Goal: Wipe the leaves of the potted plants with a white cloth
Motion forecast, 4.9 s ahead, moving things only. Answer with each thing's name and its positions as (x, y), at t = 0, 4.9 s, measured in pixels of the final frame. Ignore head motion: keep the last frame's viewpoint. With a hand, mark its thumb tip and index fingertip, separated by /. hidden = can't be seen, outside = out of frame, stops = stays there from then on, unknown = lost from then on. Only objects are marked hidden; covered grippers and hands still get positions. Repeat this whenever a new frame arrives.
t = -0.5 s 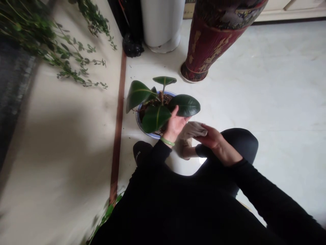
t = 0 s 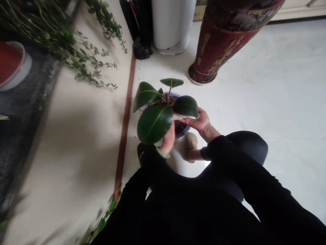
white cloth: (179, 117) (177, 94)
left hand: (177, 119)/(175, 114) (168, 110)/(166, 101)
right hand: (190, 105)/(178, 106) (176, 84)/(171, 88)

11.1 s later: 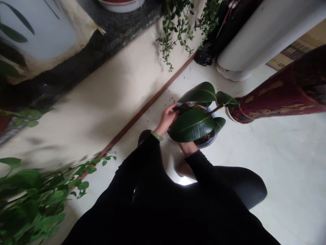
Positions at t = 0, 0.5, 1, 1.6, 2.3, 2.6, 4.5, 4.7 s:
white cloth: hidden (160, 130) (149, 112) (249, 51) (214, 97) hidden hidden hidden
left hand: (180, 111)/(179, 105) (162, 127)/(162, 124) (143, 104)/(147, 98) (280, 68)/(295, 21) (267, 139)/(238, 94) unknown
right hand: (174, 133)/(171, 137) (160, 124)/(150, 127) (164, 144)/(151, 136) (271, 60)/(245, 34) (224, 100)/(201, 99) unknown

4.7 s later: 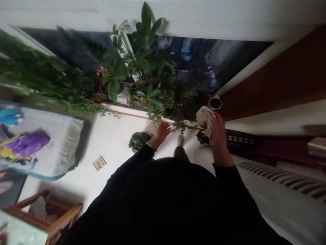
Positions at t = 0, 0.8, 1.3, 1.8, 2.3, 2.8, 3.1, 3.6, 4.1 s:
white cloth: (205, 119) (187, 108) (190, 98) (189, 105) (184, 102) (189, 98) (187, 99) (190, 113) (188, 107)
left hand: (162, 123)/(169, 123) (170, 115)/(178, 112) (170, 113)/(177, 110) (174, 110)/(179, 107) (172, 110)/(177, 107) (173, 111)/(178, 108) (173, 112)/(178, 110) (172, 115)/(177, 112) (173, 116)/(178, 113)
right hand: (211, 117)/(209, 113) (189, 111)/(184, 107) (190, 102)/(188, 97) (192, 107)/(188, 103) (188, 100)/(185, 97) (190, 100)/(188, 97) (189, 101)/(187, 99) (192, 114)/(189, 111) (191, 109)/(188, 106)

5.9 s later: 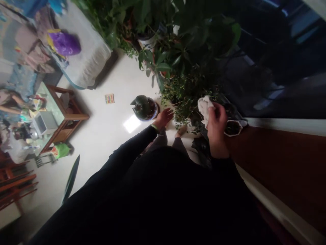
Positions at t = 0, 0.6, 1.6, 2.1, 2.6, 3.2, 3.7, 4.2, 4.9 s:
white cloth: (205, 108) (179, 103) (170, 93) (168, 106) (169, 108) (176, 99) (177, 100) (176, 100) (165, 105)
left hand: (167, 110)/(171, 107) (168, 108)/(170, 106) (163, 93)/(164, 92) (164, 96)/(164, 93) (169, 97)/(169, 95) (171, 93)/(170, 95) unknown
right hand: (203, 105)/(204, 101) (180, 108)/(177, 102) (168, 95)/(168, 88) (168, 104)/(168, 102) (165, 104)/(171, 105) (174, 95)/(178, 94) (174, 97)/(178, 95) (172, 97)/(175, 95) (163, 103)/(167, 102)

